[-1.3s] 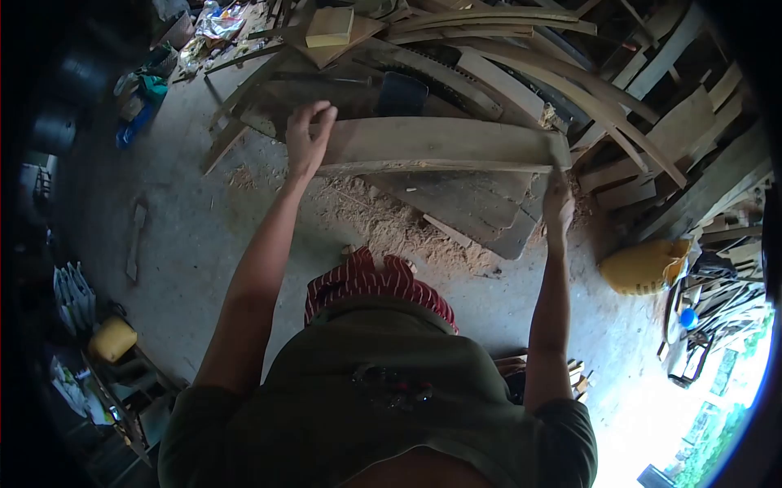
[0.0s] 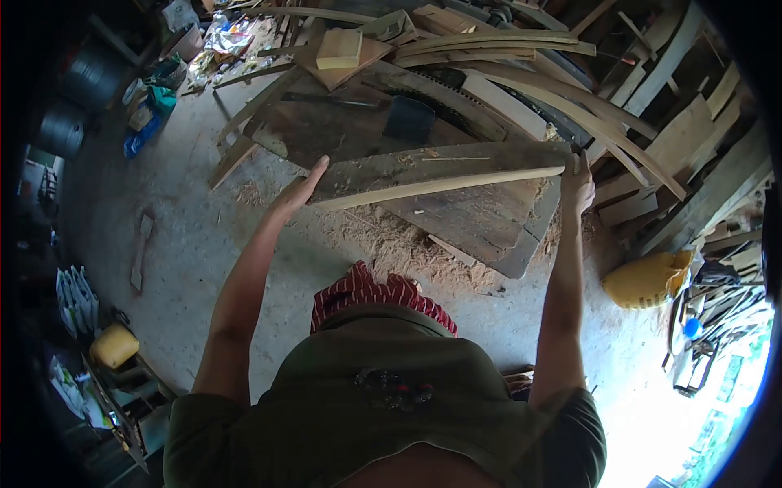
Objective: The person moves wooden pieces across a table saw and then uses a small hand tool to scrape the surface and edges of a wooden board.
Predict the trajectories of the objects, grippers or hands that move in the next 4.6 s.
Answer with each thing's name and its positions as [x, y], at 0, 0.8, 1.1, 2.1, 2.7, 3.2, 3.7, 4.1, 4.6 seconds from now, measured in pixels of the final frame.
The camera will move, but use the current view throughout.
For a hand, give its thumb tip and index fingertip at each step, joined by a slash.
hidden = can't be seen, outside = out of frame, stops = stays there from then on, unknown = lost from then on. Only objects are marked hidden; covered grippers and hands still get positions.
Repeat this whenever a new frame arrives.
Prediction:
thick curved wooden board: [437, 171] [444, 172] [459, 171] [477, 169] [477, 170] [442, 171] [433, 168] [434, 169] [427, 171]
small scraping knife with pale handle: [577, 166] [455, 196] [526, 170] [585, 165] [582, 172] [569, 173] [547, 173] [438, 193] [391, 201]
left hand: [327, 164]/[318, 191] [308, 160]/[304, 151] [365, 171]/[355, 154] [369, 174]/[358, 155] [369, 171]/[359, 154] [290, 152]/[304, 138] [345, 212]/[318, 168] [346, 210]/[325, 170] [346, 210]/[326, 170]
right hand: [568, 155]/[578, 151] [452, 195]/[451, 171] [518, 184]/[523, 158] [580, 183]/[582, 171] [577, 187]/[577, 174] [569, 179]/[574, 165] [534, 181]/[544, 166] [451, 202]/[457, 174] [398, 210]/[403, 186]

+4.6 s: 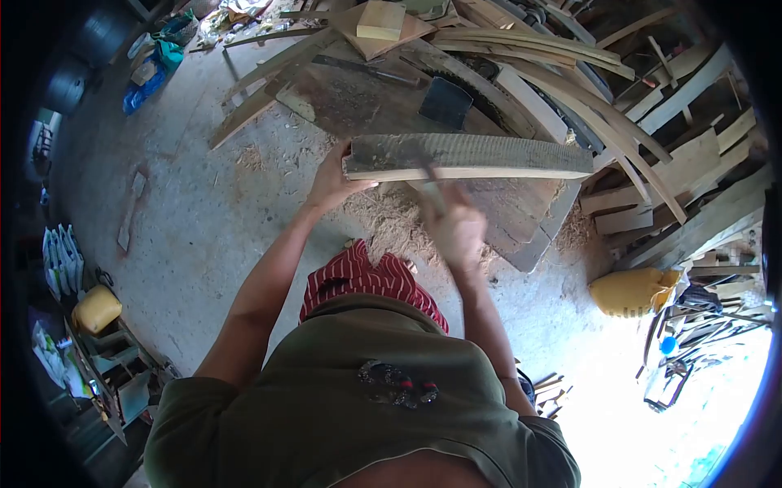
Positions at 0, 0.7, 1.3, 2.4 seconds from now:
small scraping knife with pale handle: [431, 182] [406, 202] [446, 198] [404, 179]
right hand: [438, 192]/[445, 169] [412, 211]/[422, 193] [426, 203]/[437, 191] [416, 191]/[420, 180]

